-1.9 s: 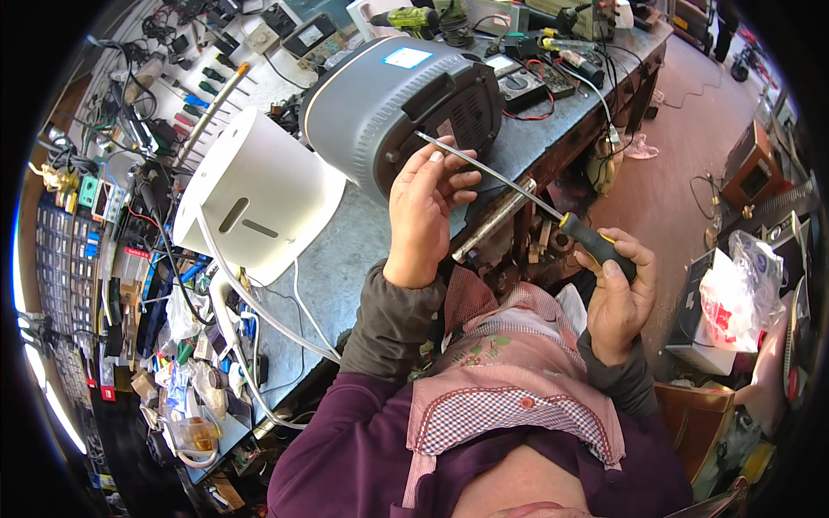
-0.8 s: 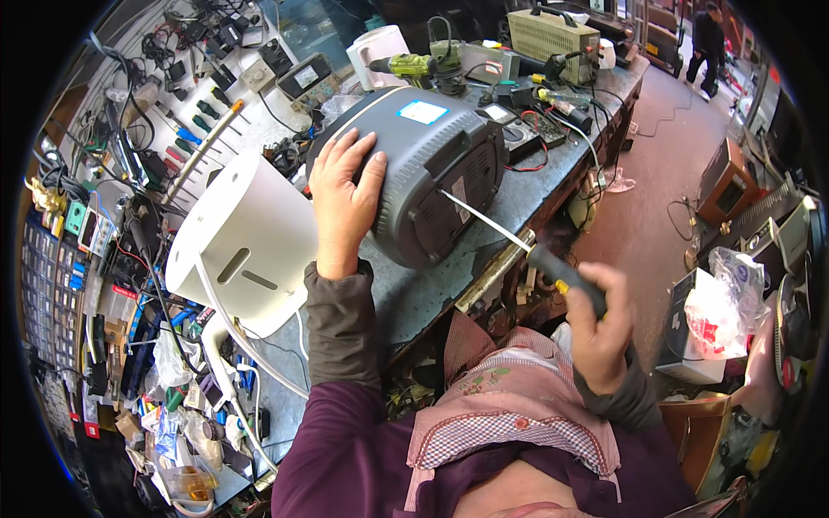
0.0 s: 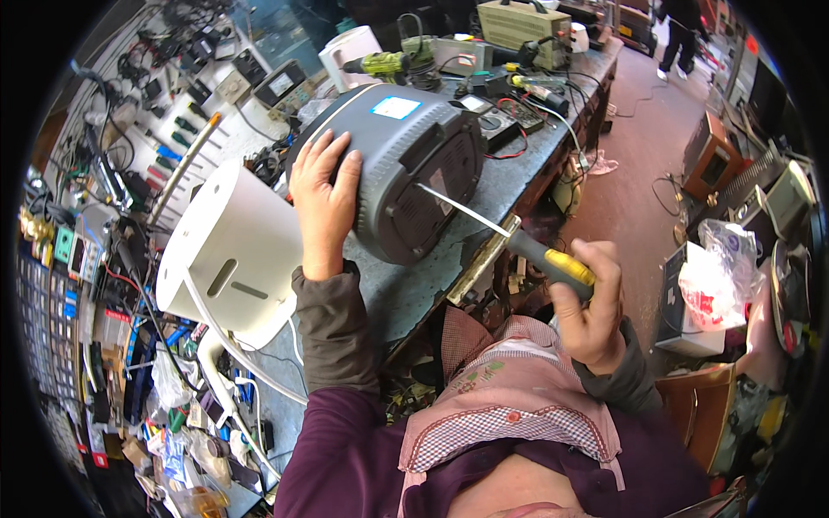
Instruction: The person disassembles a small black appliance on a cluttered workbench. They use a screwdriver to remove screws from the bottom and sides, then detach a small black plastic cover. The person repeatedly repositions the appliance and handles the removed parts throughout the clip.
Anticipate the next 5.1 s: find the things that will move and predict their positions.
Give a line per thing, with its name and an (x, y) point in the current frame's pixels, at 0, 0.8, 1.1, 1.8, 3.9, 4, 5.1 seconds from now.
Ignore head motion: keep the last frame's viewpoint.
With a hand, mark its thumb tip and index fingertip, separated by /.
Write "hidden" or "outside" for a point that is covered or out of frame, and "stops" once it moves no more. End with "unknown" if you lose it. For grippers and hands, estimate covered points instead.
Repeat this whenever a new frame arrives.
right hand: (558, 279)/(581, 231) (560, 281)/(575, 229) (562, 279)/(584, 222) (574, 275)/(587, 221) (575, 270)/(591, 217) (577, 269)/(592, 217) (583, 271)/(591, 223)

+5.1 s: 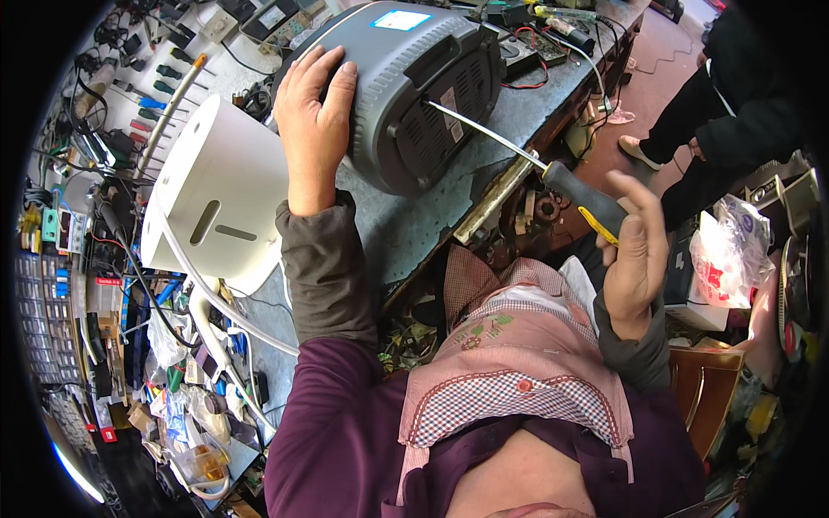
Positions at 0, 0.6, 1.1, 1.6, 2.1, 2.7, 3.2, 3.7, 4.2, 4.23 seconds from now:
black rice cooker: (395, 93) (400, 92) (358, 75) (349, 87) (357, 81) (369, 64) (399, 78) (389, 94) (373, 93) (374, 93)
black and yellow screwdriver: (553, 174) (560, 172) (592, 163) (609, 155) (598, 163) (562, 174) (558, 183) (604, 192) (534, 122) (531, 118)
left hand: (349, 67)/(340, 51) (355, 65)/(346, 47) (439, 75)/(417, 53) (463, 90)/(443, 73) (464, 93)/(445, 76) (440, 95)/(429, 74) (395, 97)/(405, 65) (331, 133)/(334, 97) (266, 112)/(273, 99) (267, 109)/(272, 98)
right hand: (617, 220)/(628, 168) (625, 222)/(641, 164) (638, 220)/(652, 164) (649, 210)/(653, 159) (652, 220)/(672, 159) (608, 222)/(619, 181) (601, 236)/(623, 217) (653, 238)/(672, 215) (559, 147)/(569, 135) (555, 141)/(565, 129)

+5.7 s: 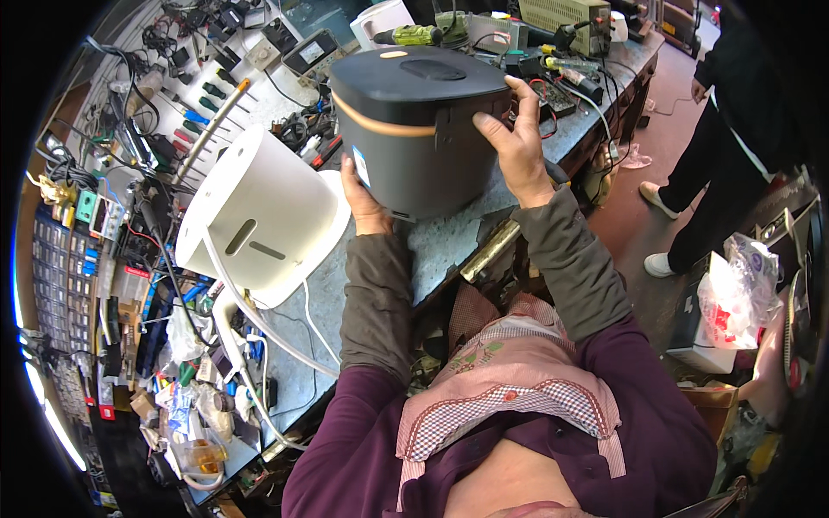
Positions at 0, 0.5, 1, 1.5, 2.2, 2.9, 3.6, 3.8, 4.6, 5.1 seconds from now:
black rice cooker: (421, 129) (408, 133) (441, 111) (421, 107) (363, 121) (358, 119) (352, 113) (357, 115) (358, 96) (359, 97)
small beige plastic peg: hidden hidden (442, 196) (442, 196) (444, 194) hidden hidden (450, 163) hidden hidden
small beige plastic peg: hidden hidden hidden (431, 161) (431, 161) (441, 154) (456, 158) (463, 160) hidden hidden
small beige plastic peg: hidden hidden (401, 182) (401, 182) (401, 182) (401, 182) (397, 182) (447, 149) hidden hidden
left hand: (343, 157)/(357, 140) (340, 153)/(362, 138) (360, 134)/(342, 116) (369, 132)/(352, 120) (366, 138)/(309, 127) (354, 139)/(306, 132) (350, 139)/(303, 134) (353, 136)/(305, 131) (348, 143)/(302, 135) (391, 132)/(321, 121)
right hand: (478, 119)/(502, 84) (470, 148)/(480, 111) (538, 87)/(504, 80) (497, 79)/(474, 87) (451, 182)/(458, 176) (436, 165)/(445, 153) (406, 181)/(408, 175) (457, 146)/(448, 150) (461, 149)/(457, 148) (473, 134)/(477, 133)

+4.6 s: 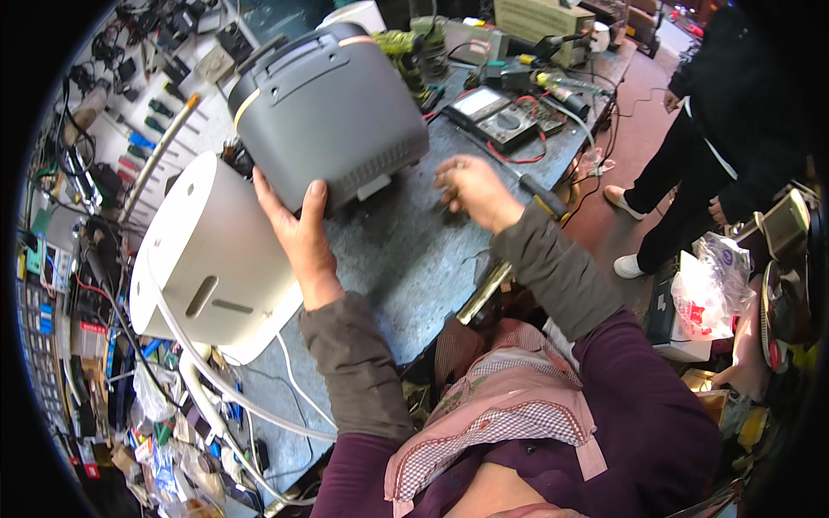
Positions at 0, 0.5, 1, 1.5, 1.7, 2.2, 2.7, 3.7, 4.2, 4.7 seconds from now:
black rice cooker: (330, 119) (344, 112) (338, 115) (337, 108) (343, 116) (371, 176) (388, 178) stops
small metal cup: hidden hidden hidden hidden hidden hidden hidden (164, 469) (330, 438) (445, 369)
left hand: (318, 179)/(259, 167) (370, 163)/(281, 148) (373, 158)/(280, 153) (378, 157)/(286, 150) (371, 167)/(281, 154) (399, 236)/(299, 213) (181, 457)/(172, 451) (176, 469)/(174, 477) (358, 432)/(321, 454) (462, 381)/(402, 361)
right hand: (440, 175)/(435, 174) (446, 154)/(449, 153) (398, 183)/(398, 180) (386, 187)/(389, 179) (417, 193)/(411, 200) (510, 233)/(501, 243) (524, 233)/(517, 239) (571, 248)/(567, 253) (524, 306)/(518, 312) (537, 323)/(531, 330)

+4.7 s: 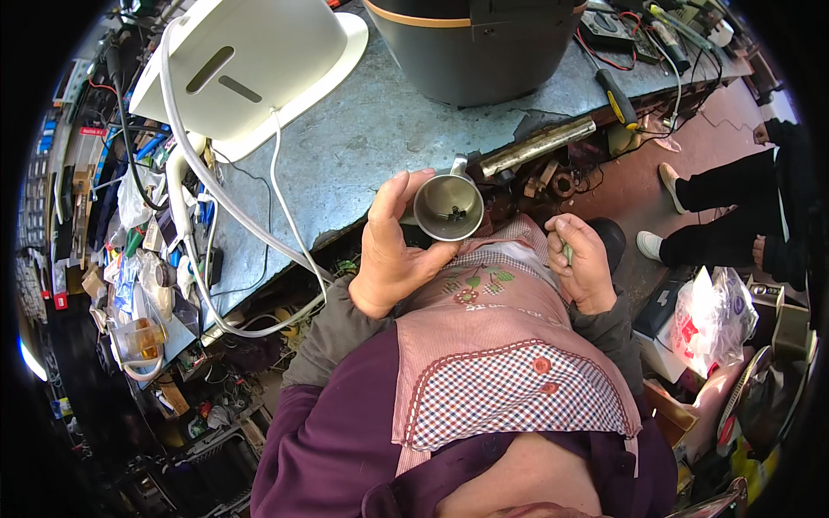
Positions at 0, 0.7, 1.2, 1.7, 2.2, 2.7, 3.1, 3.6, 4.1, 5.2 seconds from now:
black rice cooker: (473, 39) (473, 39) (473, 39) (473, 39) (473, 39) (473, 39) (473, 39) (473, 39) outside outside
black and yellow screwdriver: (604, 78) (604, 78) (604, 78) (604, 78) (604, 78) (604, 78) (628, 90) (657, 106) (650, 228) (665, 216)
small metal cup: (448, 207) (462, 216) (470, 221) (522, 177) (625, 52) (591, 27) (569, 45) (580, 45) stops
left hand: (460, 237)/(405, 172) (498, 273)/(485, 194) (498, 249)/(472, 174) (503, 224)/(475, 138) (428, 146)/(422, 136) (426, 149)/(423, 142) (428, 148)/(428, 142) (430, 146)/(429, 131) (507, 46)/outside (525, 38)/outside
right hand: (560, 221)/(550, 226) (462, 248)/(473, 233) (472, 248)/(467, 219) (513, 215)/(528, 196) (617, 54)/(629, 57) (583, 36)/(597, 35) (567, 63)/(569, 39) (661, 131)/(666, 121) (654, 280)/(686, 275) (653, 287)/(710, 286)

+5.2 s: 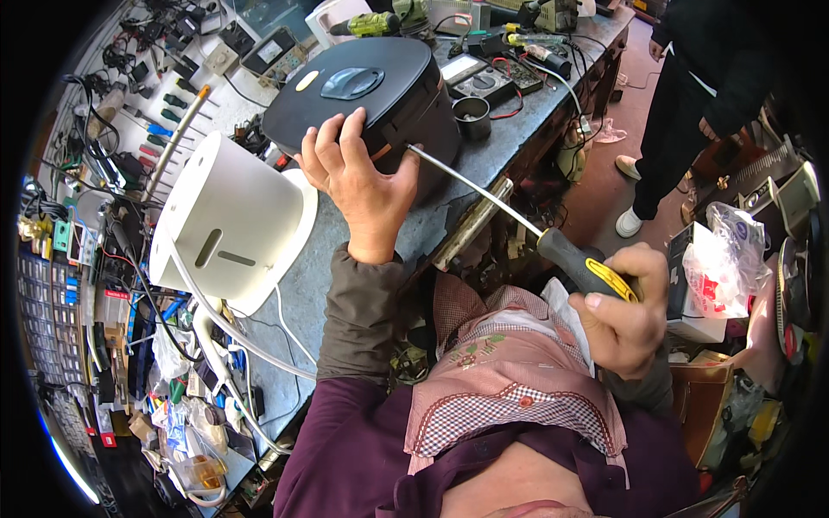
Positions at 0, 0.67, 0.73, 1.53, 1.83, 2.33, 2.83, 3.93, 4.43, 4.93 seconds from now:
black rice cooker: (365, 119) (365, 119) (365, 119) (366, 118) (366, 117) (365, 118) (366, 117) (335, 119) stops
black and yellow screwdriver: (548, 241) (565, 221) (571, 214) (576, 214) (573, 216) (573, 209) (572, 212) (506, 213) (511, 200) (501, 199)
left hand: (416, 152)/(368, 111) (411, 153)/(366, 112) (413, 152)/(369, 111) (414, 152)/(369, 110) (415, 151)/(369, 111) (410, 155)/(405, 133) (407, 155)/(411, 146) (343, 163)/(372, 154) (395, 125)/(406, 119) (391, 143)/(373, 130)
right hand: (581, 296)/(615, 269) (614, 274)/(639, 255) (624, 265)/(647, 216) (637, 254)/(658, 199) (631, 273)/(646, 218) (632, 239)/(641, 200) (619, 246)/(631, 214) (544, 250)/(560, 229) (540, 242)/(557, 224) (522, 246)/(543, 214)

